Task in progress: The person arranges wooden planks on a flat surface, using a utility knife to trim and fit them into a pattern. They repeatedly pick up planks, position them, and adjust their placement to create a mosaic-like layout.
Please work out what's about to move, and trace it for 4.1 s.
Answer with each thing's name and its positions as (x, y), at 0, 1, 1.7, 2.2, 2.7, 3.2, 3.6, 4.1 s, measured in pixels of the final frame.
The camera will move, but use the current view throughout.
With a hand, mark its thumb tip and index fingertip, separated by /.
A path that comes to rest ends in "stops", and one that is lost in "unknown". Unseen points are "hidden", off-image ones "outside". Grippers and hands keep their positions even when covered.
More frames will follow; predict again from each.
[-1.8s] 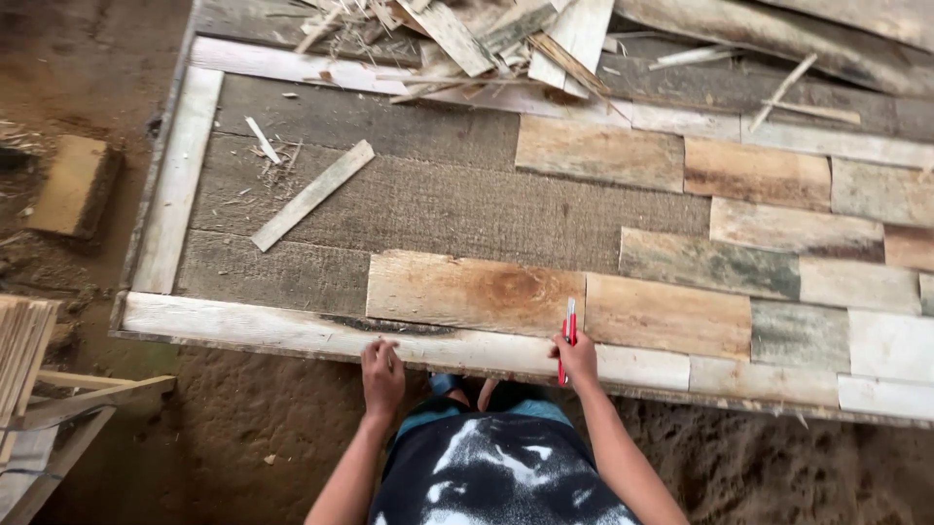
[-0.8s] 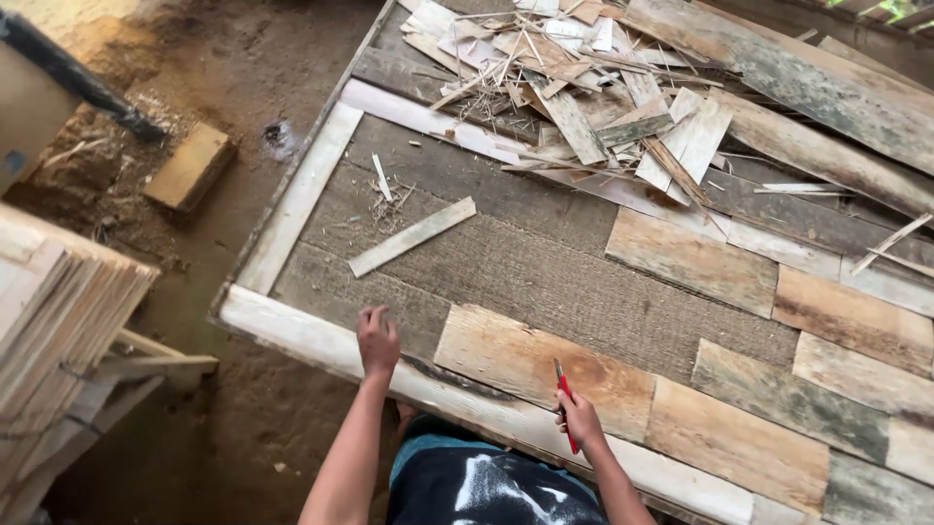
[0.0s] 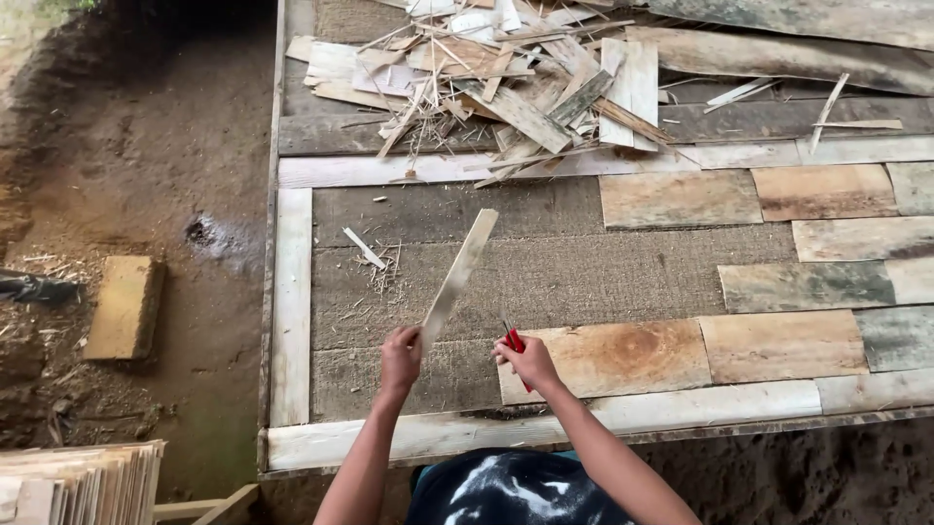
red utility knife: (517, 351) (563, 287) (511, 265) (453, 268) (513, 238) (476, 259) (424, 262) (411, 272)
long narrow pale wood strip: (457, 281) (560, 280) (503, 250) (455, 260) (519, 233) (473, 248) (419, 248) (406, 259)
left hand: (420, 337)/(422, 330) (532, 344)/(532, 340) (345, 369)/(346, 354) (278, 330)/(258, 320) (265, 321)/(271, 325) stops
right hand: (497, 349)/(494, 348) (540, 306)/(557, 292) (513, 280)/(500, 261) (459, 284)/(457, 257) (515, 250)/(525, 236) (477, 278)/(481, 259) (438, 280)/(428, 252) (423, 291)/(419, 264)

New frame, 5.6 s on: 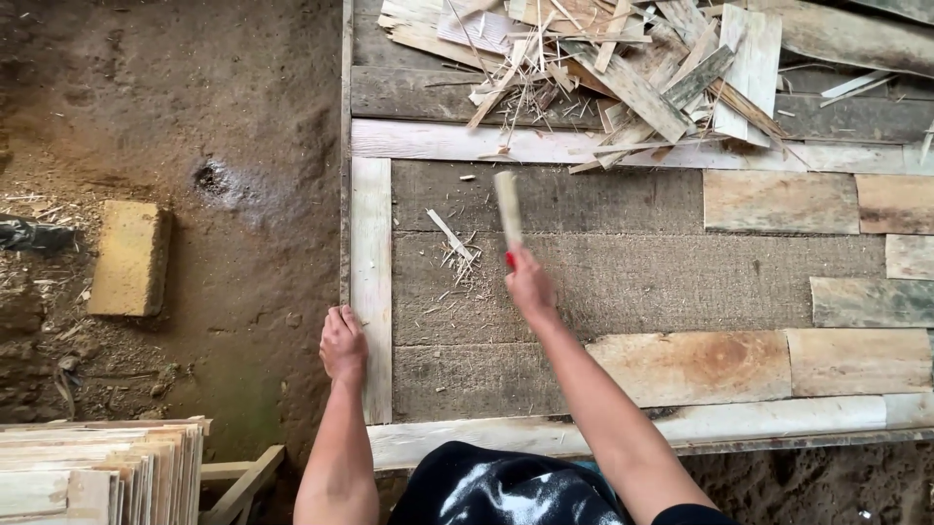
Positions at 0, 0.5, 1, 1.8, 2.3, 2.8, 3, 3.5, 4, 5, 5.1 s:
red utility knife: (511, 262) (574, 263) (581, 264) (581, 264) (581, 264) (581, 264) (579, 260) (574, 250) (630, 260) stops
long narrow pale wood strip: (515, 245) (553, 253) (553, 242) (553, 242) (553, 242) (553, 242) (553, 242) (553, 242) (553, 242) (523, 214) (505, 237)
small white wood sliver: (450, 235) (450, 235) (450, 235) (441, 244) (464, 275) (480, 241) (497, 132) (478, 63) (478, 63) hidden hidden
left hand: (344, 310)/(345, 318) (347, 289)/(345, 305) (348, 274)/(344, 295) stops
right hand: (513, 277)/(504, 248) (560, 275)/(565, 272) (491, 206)/(478, 186) (443, 274)/(436, 252) (474, 289)/(464, 278) (478, 253)/(481, 247) (520, 104)/(518, 99) (563, 266)/(580, 251) (558, 261)/(580, 253) (538, 238)/(523, 216) (523, 245)/(493, 232)

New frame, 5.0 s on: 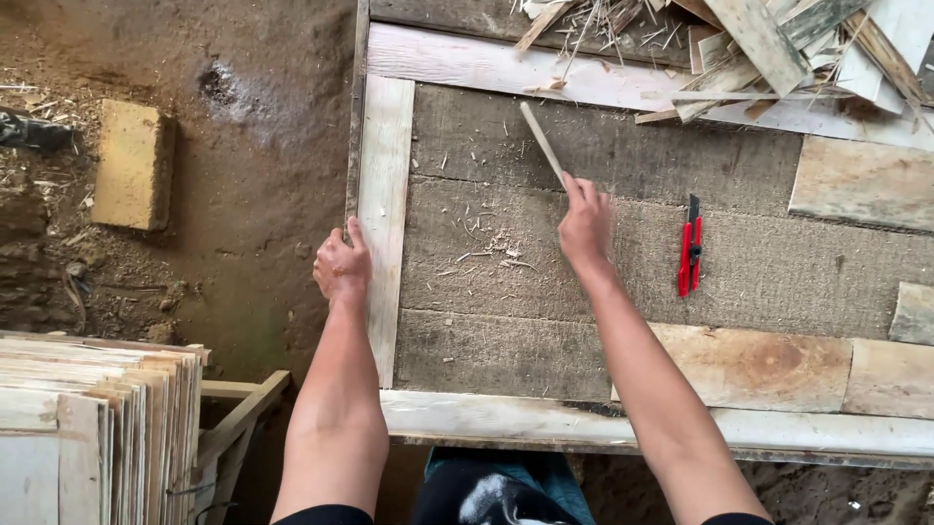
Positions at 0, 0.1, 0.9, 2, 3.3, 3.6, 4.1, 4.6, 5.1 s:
long narrow pale wood strip: (563, 175) (536, 201) (527, 184) (552, 213) (556, 204) stops
right hand: (575, 204)/(562, 175) (556, 210)/(523, 191) (551, 192)/(519, 176) (538, 232)/(567, 200) (420, 174)/(420, 170) (418, 171)/(420, 162) (428, 170)/(427, 168) (459, 241)/(442, 231) (438, 301)/(416, 296)

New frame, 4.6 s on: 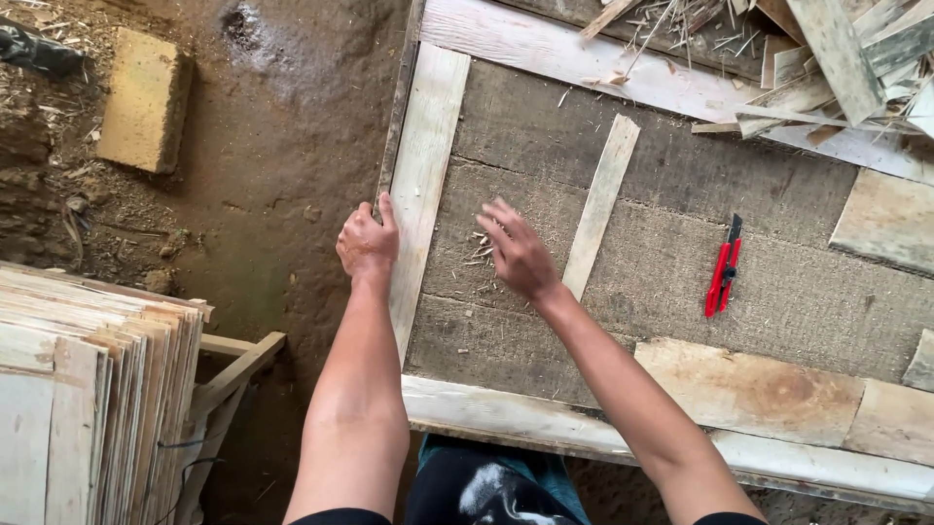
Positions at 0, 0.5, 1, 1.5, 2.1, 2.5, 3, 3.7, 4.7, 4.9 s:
small bunch of wood splinters: (483, 251) (483, 251) (506, 266) (509, 271) (505, 278) (620, 70) hidden hidden hidden hidden
right hand: (491, 234)/(474, 221) (460, 292)/(438, 285) (491, 239)/(474, 220) (499, 261)/(503, 232) (513, 276)/(500, 271) (636, 78)/(619, 71) (475, 305)/(472, 292) (495, 310)/(487, 302) (466, 340)/(469, 330) (477, 331)/(480, 329)

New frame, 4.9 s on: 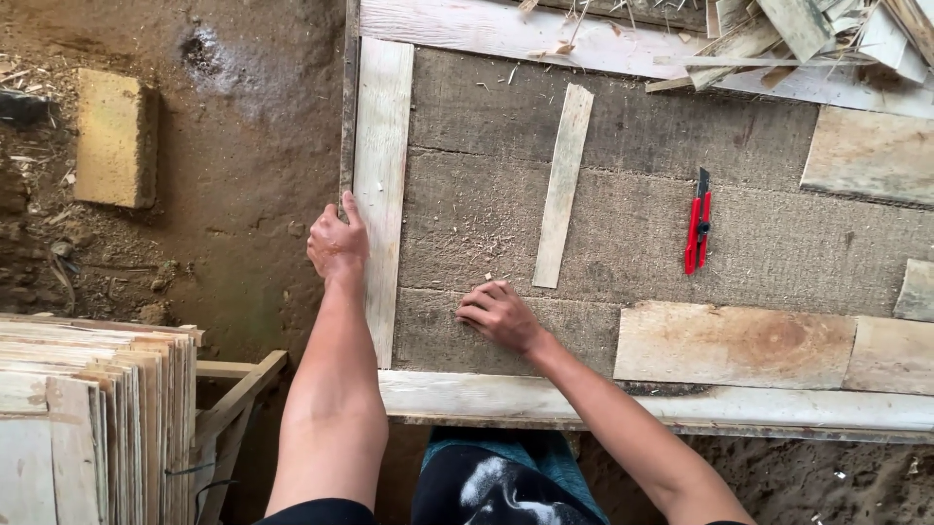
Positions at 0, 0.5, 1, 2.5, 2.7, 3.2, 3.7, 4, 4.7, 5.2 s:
red utility knife: (698, 222) (698, 222) (698, 222) (698, 222) (698, 222) (698, 222) (698, 222) (698, 222) (693, 228) (727, 328)
left hand: (347, 195)/(341, 219) (348, 195)/(343, 219) (348, 195)/(343, 220) (349, 195)/(343, 218) (346, 195)/(340, 215) (343, 192)/(339, 214) (341, 195)/(336, 215) (341, 196)/(336, 209) (498, 266)/(501, 253) (539, 261)/(518, 236)
right hand: (459, 317)/(463, 314) (480, 266)/(475, 243) (499, 261)/(492, 262) (507, 269)/(484, 253) (513, 266)/(496, 263) (515, 213)/(517, 209) (531, 250)/(565, 236) (646, 238)/(680, 224) (673, 256)/(679, 255) (732, 331)/(714, 329)

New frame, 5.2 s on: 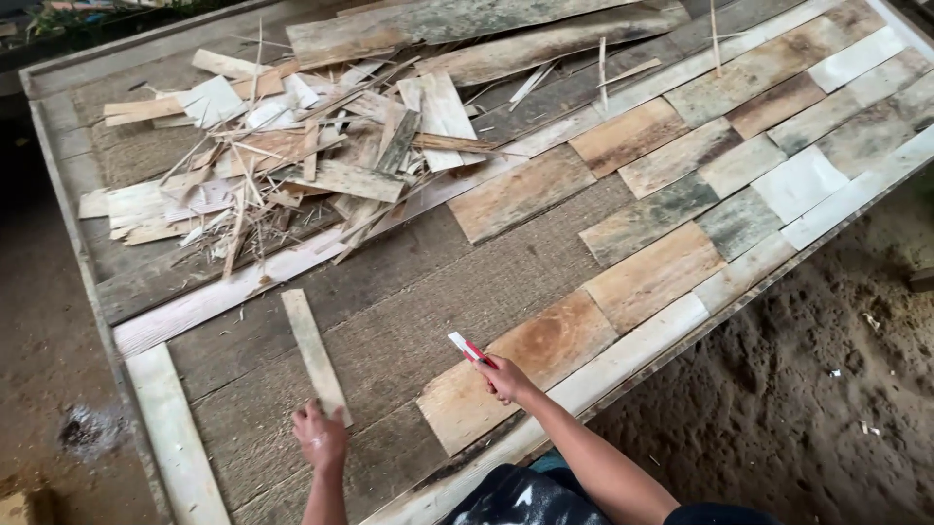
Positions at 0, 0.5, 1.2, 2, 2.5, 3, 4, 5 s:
red utility knife: (479, 362) (534, 349) (571, 365) (691, 263) (724, 208) (733, 205) (733, 204) (688, 239)
long narrow pale wood strip: (317, 357) (329, 360) (390, 339) (505, 272) (560, 242) (557, 246) (559, 224) (575, 227)
left hand: (338, 410)/(314, 402) (355, 412)/(327, 410) (397, 414)/(395, 401) (522, 308)/(524, 291) (580, 277)/(584, 268) (579, 281)/(575, 266) (586, 276)/(585, 261) (594, 276)/(586, 272)
right hand: (474, 363)/(473, 368) (531, 360)/(527, 356) (564, 376)/(569, 379) (675, 261)/(672, 266) (717, 204)/(711, 202) (724, 201)/(727, 193) (724, 200)/(723, 201) (684, 237)/(677, 243)

